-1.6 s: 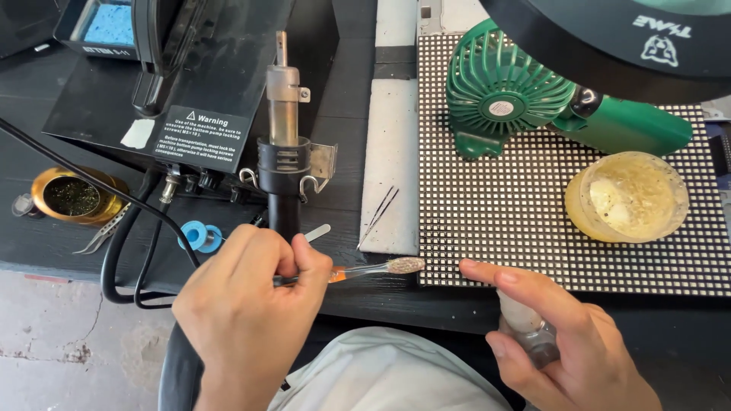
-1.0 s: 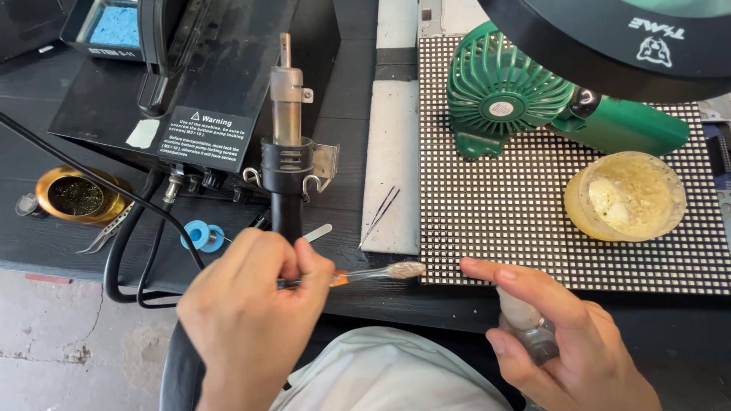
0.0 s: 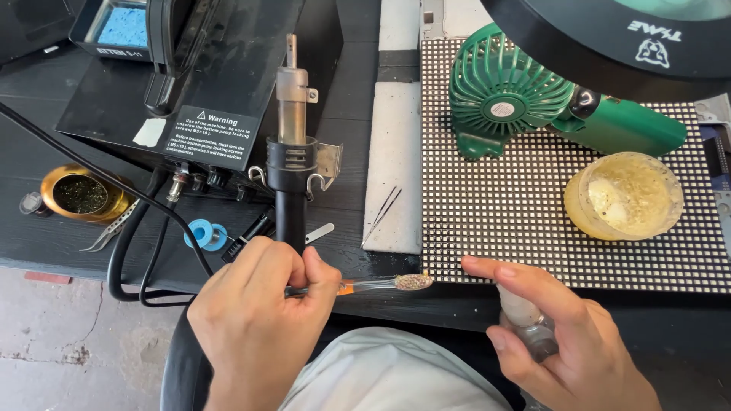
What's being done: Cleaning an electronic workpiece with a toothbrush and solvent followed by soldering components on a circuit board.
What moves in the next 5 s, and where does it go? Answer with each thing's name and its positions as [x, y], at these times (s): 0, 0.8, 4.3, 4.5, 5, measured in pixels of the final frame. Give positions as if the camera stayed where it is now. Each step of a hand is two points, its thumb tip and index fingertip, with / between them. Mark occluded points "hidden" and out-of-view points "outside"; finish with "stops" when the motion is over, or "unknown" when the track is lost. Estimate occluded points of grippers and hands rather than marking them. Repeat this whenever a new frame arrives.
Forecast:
orange and clear toothbrush: [347, 287] [346, 284] [47, 212] hidden hidden
left hand: [297, 251]/[292, 295] [291, 246]/[287, 297] [73, 255]/[47, 214] [322, 366]/[340, 333] [400, 275]/[406, 242]
right hand: [493, 330]/[497, 272] [493, 331]/[497, 272] [474, 389]/[491, 350] [459, 331]/[476, 293] [460, 285]/[467, 266]

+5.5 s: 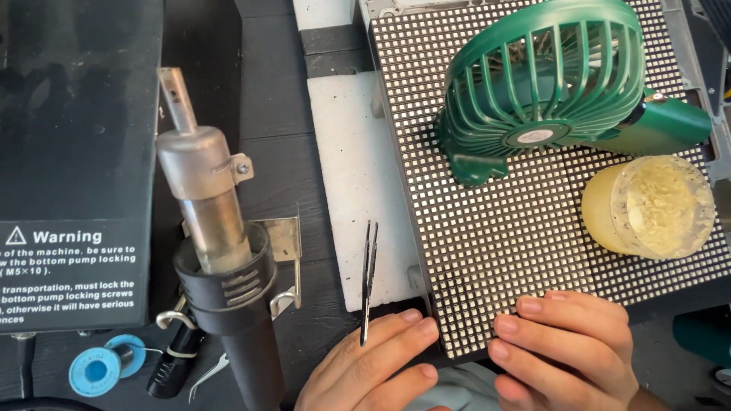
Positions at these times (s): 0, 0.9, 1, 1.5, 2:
left hand: [444, 404]/[436, 369] [438, 407]/[427, 381] [444, 406]/[426, 381] [425, 378]/[432, 376] outside/[434, 384]

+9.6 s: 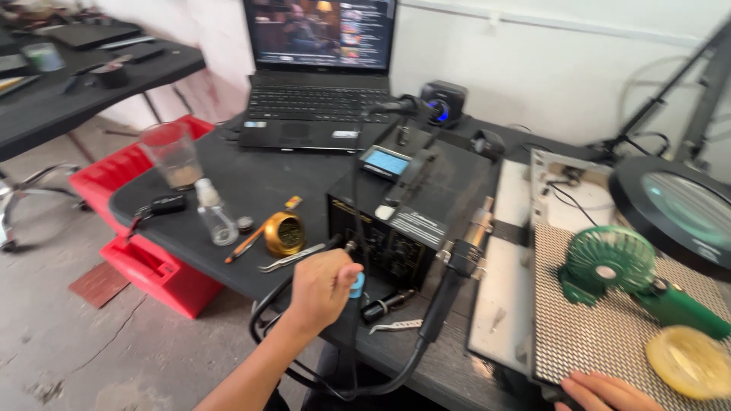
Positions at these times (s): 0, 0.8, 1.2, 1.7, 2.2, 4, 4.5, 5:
left hand: [352, 268]/[345, 285] [367, 262]/[361, 277] stops
right hand: [569, 400]/[566, 380] [588, 389]/[586, 369] [585, 386]/[584, 363] [550, 376]/[562, 349] [585, 401]/[578, 380] [627, 410]/[625, 387] outside/[632, 392] [623, 403]/[619, 380]

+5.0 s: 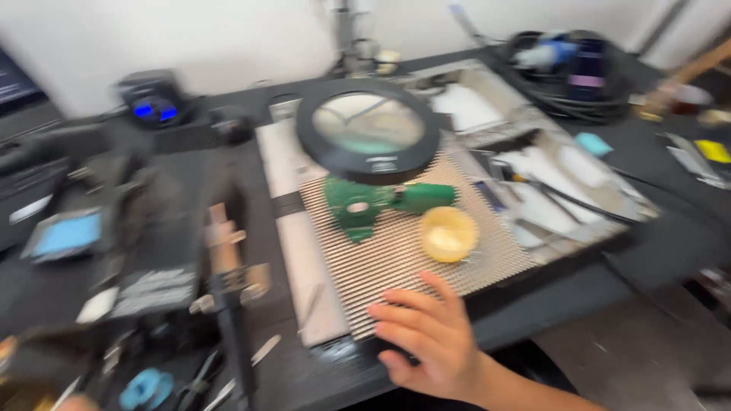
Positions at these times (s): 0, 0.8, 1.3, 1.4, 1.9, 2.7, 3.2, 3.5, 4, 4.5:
black-handled soldering iron: [63, 142] outside outside outside [49, 322] [299, 395] [335, 382] [340, 381] [341, 379] outside
right hand: [386, 354]/[379, 330] [371, 357]/[364, 330] [376, 356]/[364, 328] [377, 356]/[364, 328] [373, 356]/[365, 332] [353, 362]/[350, 342] [357, 350]/[352, 329] [353, 344]/[349, 326] [353, 345]/[348, 325] [355, 367]/[354, 345]

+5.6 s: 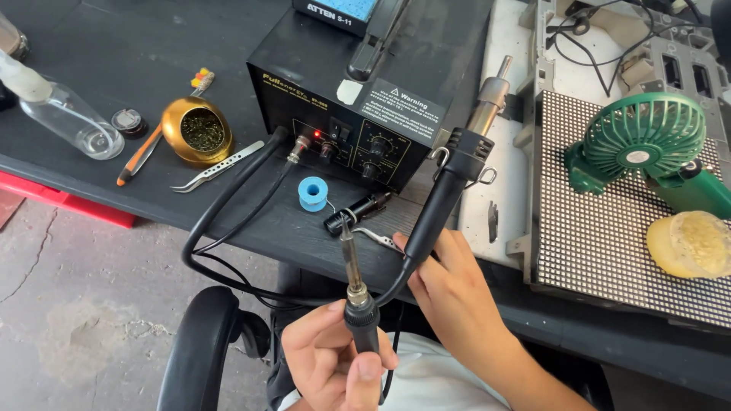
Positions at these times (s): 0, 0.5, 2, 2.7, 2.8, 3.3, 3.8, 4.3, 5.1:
black-handled soldering iron: [362, 320] [371, 307] [498, 295] [500, 303] [501, 303] [506, 301] [501, 308] stops
curved silver tweezers: [386, 241] [405, 265] [577, 271] stops
left hand: [369, 353]/[342, 305] [380, 339]/[354, 300] [497, 314]/[482, 298] [485, 323]/[484, 302] [486, 322]/[484, 303] [496, 313]/[485, 304] [492, 321]/[479, 311] [496, 331]/[483, 311] [499, 334]/[492, 311]
right hand: [411, 263]/[399, 236] [426, 277]/[431, 273] [595, 261]/[596, 251] stops

